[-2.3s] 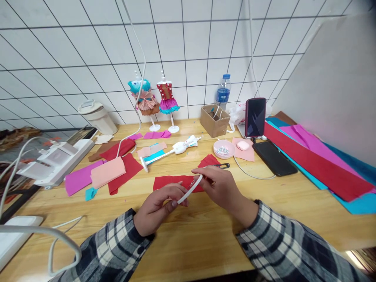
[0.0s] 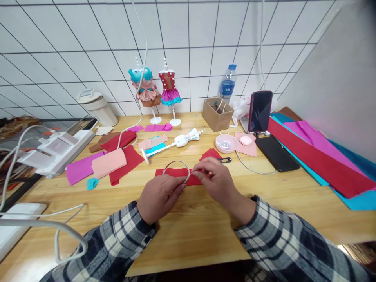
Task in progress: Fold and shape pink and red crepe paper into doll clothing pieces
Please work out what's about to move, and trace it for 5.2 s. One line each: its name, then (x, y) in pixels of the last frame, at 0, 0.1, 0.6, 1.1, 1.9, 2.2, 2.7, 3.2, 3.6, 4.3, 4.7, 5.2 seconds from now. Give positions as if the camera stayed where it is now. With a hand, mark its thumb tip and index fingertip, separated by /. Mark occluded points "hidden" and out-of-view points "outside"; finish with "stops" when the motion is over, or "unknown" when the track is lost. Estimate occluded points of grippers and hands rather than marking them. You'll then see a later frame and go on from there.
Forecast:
thin white tape roll: (177, 173) (178, 170) (166, 168) (127, 151) (130, 167) stops
bare white doll mannequin: (179, 141) (179, 141) (179, 141) (175, 139) (171, 135) stops
narrow white tape strip: hidden (196, 168) hidden hidden (182, 177) (187, 177) (189, 177) (187, 184) (187, 184) (187, 185) (191, 183) (193, 184)
left hand: (183, 186)/(186, 181) (177, 184)/(184, 178) (164, 171)/(168, 174) (129, 155)/(132, 156) (168, 177)/(170, 183) (172, 184)/(176, 187) (180, 181)/(186, 170) (181, 185)/(181, 185) (181, 185)/(180, 185) (182, 185)/(181, 184) (187, 194)/(191, 184) (187, 196)/(192, 185)
right hand: (195, 172)/(193, 173) (203, 165)/(199, 167) (205, 165)/(202, 168) (215, 157)/(214, 160) (197, 173)/(198, 175) (200, 176)/(194, 164) (195, 178)/(192, 179) (194, 181)/(192, 181) (195, 183)/(192, 183) (196, 183)/(193, 185) (196, 182)/(193, 183) (195, 179)/(197, 180)

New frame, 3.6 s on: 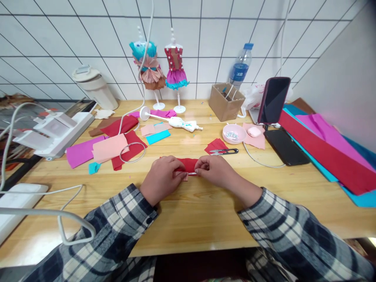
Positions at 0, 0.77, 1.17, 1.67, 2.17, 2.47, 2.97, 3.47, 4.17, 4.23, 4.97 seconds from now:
narrow white tape strip: (191, 173) (191, 174) (195, 172) (198, 173) (198, 172) (197, 172) (197, 172) (199, 170) (203, 169) stops
left hand: (185, 174)/(184, 173) (186, 174)/(185, 172) (191, 183)/(195, 173) (190, 185)/(195, 174) (190, 185)/(194, 174) (190, 185)/(193, 173) (189, 185)/(192, 172) (206, 199)/(203, 171) (203, 198)/(202, 172) (202, 199)/(202, 172) (200, 191)/(203, 170)
right hand: (199, 172)/(196, 172) (200, 172)/(196, 174) (200, 171)/(197, 172) (199, 168)/(201, 169) (204, 170)/(207, 167) (203, 169)/(206, 167) (203, 169)/(207, 168) (204, 167)/(207, 168) (209, 167)/(210, 165) (210, 167)/(210, 166) (211, 161)/(213, 163)

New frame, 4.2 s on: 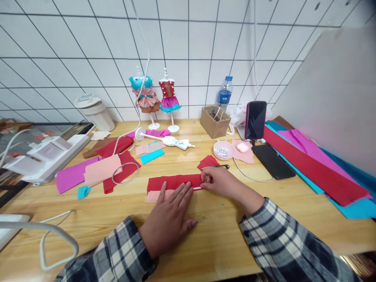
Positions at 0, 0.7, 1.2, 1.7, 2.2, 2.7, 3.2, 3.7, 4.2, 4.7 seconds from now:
red crepe paper strip: (176, 181) (176, 181) (176, 181) (185, 182) (188, 182) (189, 182) (183, 190) (173, 181) (170, 183) (173, 184)
pale pink crepe paper strip: (156, 197) (156, 197) (156, 197) hidden hidden hidden (144, 191) (163, 203) (160, 206) (164, 205)
black-handled thread snips: (222, 167) (222, 167) (222, 167) (222, 167) (222, 167) (222, 167) (222, 167) (211, 171) (194, 175) (190, 179)
narrow white tape strip: (197, 189) (197, 189) (197, 189) (188, 190) (195, 189) (191, 189) (187, 186) (182, 182) (176, 188) (177, 190)
left hand: (197, 221)/(196, 191) (195, 213)/(197, 189) (189, 202)/(193, 182) (193, 195)/(190, 165) (187, 184)/(188, 164) (192, 190)/(191, 165) (190, 196)/(190, 192) (186, 182)/(181, 186) (184, 181)/(183, 179) (185, 182)/(184, 183)
right hand: (204, 185)/(204, 184) (205, 179)/(207, 181) (204, 176)/(201, 174) (197, 180)/(194, 182) (202, 193)/(196, 166) (203, 186)/(204, 186) (195, 194)/(193, 194) (216, 171)/(215, 170) (196, 176)/(198, 179) (191, 179)/(192, 186)

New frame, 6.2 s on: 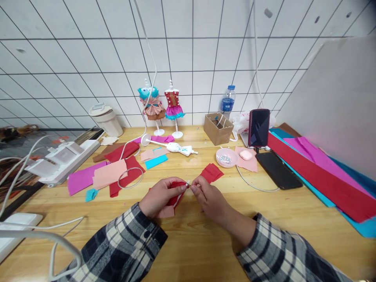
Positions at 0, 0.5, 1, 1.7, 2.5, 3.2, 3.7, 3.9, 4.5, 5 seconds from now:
red crepe paper strip: (176, 190) (179, 189) (182, 190) (186, 193) (185, 186) (178, 183) (177, 188) stops
pale pink crepe paper strip: (167, 212) (168, 214) (174, 211) (180, 224) (181, 217) (181, 207) hidden hidden hidden hidden
black-handled thread snips: (190, 186) (198, 189) hidden hidden (204, 193) hidden hidden hidden hidden hidden
narrow white tape strip: (180, 197) (186, 196) (192, 194) (196, 197) (195, 189) (189, 185) hidden hidden hidden hidden
left hand: (189, 188)/(187, 189) (192, 194)/(184, 189) (190, 207)/(188, 177) (188, 223)/(187, 219) (191, 205)/(184, 208) (190, 194)/(187, 195) (189, 194)/(185, 198) stops
right hand: (192, 187)/(193, 191) (198, 192)/(200, 189) (195, 189)/(195, 189) (203, 177)/(203, 179) (209, 171)/(210, 165) (194, 194)/(191, 193) (194, 195)/(191, 194) (195, 194)/(193, 195) (194, 194)/(190, 193) (196, 192)/(195, 194)

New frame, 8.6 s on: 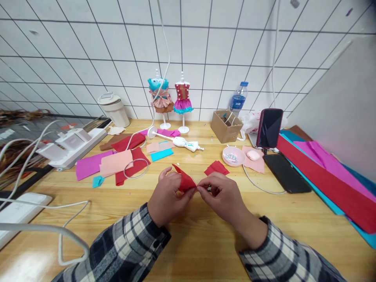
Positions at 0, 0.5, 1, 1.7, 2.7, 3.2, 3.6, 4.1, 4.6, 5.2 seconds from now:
red crepe paper strip: (186, 181) (187, 178) (185, 179) (185, 183) (179, 178) (173, 179) (171, 177) (171, 174) (173, 176) (179, 184)
pale pink crepe paper strip: hidden hidden hidden hidden (168, 210) (155, 212) (155, 209) (156, 206) (158, 206) (160, 213)
narrow white tape strip: hidden (194, 178) hidden hidden (202, 173) (207, 155) (221, 112) (226, 122) hidden hidden
left hand: (193, 188)/(193, 190) (193, 188)/(194, 190) (194, 188)/(191, 191) (196, 189)/(191, 194) (174, 194)/(172, 193) (158, 195)/(163, 195) (160, 194)/(167, 192) (160, 192)/(176, 179) (161, 193)/(171, 191) (170, 201)/(179, 196)
right hand: (200, 188)/(199, 189) (200, 187)/(200, 190) (199, 187)/(197, 189) (200, 189)/(198, 189) (216, 173)/(214, 174) (221, 158)/(219, 161) (233, 113)/(232, 115) (239, 125)/(235, 123) (231, 125)/(226, 121) (196, 180)/(200, 181)

